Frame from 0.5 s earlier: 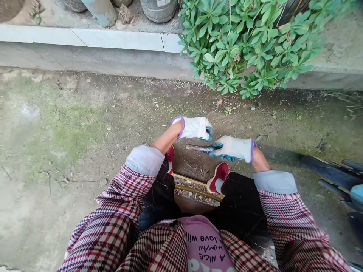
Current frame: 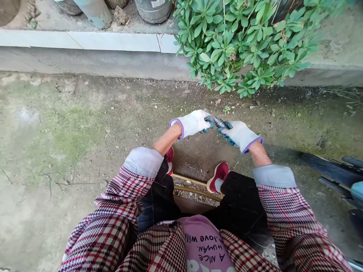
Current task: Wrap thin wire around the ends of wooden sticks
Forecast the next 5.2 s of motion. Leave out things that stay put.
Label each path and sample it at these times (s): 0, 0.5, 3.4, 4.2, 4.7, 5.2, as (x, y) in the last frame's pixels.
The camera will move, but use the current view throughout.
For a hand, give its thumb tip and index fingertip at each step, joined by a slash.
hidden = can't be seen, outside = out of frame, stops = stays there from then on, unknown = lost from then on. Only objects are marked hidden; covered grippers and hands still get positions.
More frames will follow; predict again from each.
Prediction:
wooden stick wound with thin wire: (220, 123) (222, 122) (235, 102) (203, 154) (221, 153) (199, 196)
right hand: (216, 132)/(222, 132) (217, 126)/(218, 132) (234, 119)/(226, 122) (216, 163)/(216, 161) (223, 169)/(223, 167) (211, 210)/(211, 203)

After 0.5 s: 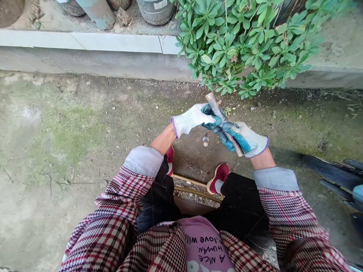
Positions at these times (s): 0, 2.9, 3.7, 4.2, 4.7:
wooden stick wound with thin wire: (223, 123) (237, 103) (204, 155) (222, 154) (199, 197)
right hand: (218, 127)/(219, 133) (235, 121)/(228, 123) (217, 164)/(217, 163) (224, 171)/(224, 168) (212, 212)/(212, 205)

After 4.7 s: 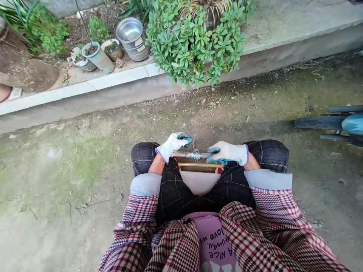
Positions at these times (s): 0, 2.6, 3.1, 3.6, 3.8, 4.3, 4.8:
wooden stick wound with thin wire: (197, 156) (196, 154) (204, 134) (199, 146) (205, 131) (203, 134) (202, 132)
right hand: (209, 161)/(210, 160) (209, 161)/(209, 159) (209, 146)/(206, 144) (209, 154)/(206, 152) (210, 144)/(207, 143) (210, 147)/(207, 146) unknown

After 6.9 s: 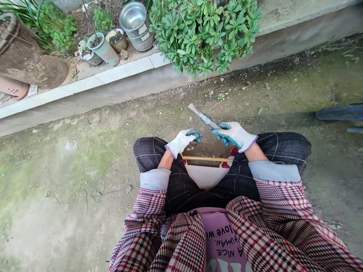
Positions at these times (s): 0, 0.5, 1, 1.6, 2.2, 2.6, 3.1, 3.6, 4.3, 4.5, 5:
wooden stick wound with thin wire: (208, 121) (207, 125) (205, 128) (201, 149) (203, 135) (205, 124) (208, 119) (214, 113) stops
left hand: (199, 137)/(201, 137) (195, 138)/(194, 138) (196, 137)/(199, 137) (194, 134)/(193, 133) (197, 138)/(200, 137) (198, 134)/(198, 133) (193, 130)/(194, 125) (195, 130)/(196, 131) (197, 133)/(196, 133) stops

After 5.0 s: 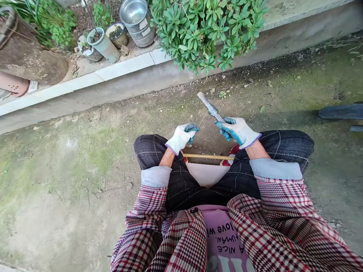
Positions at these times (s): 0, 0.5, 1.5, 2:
wooden stick wound with thin wire: (214, 112) (213, 113) (226, 104) (213, 126)
left hand: (197, 132)/(198, 131) (197, 133)/(199, 130) (197, 129)/(196, 129) (189, 129)/(190, 129)
right hand: (214, 124)/(218, 125) (213, 124)/(217, 126) (222, 116)/(223, 118) (220, 139)/(216, 137)

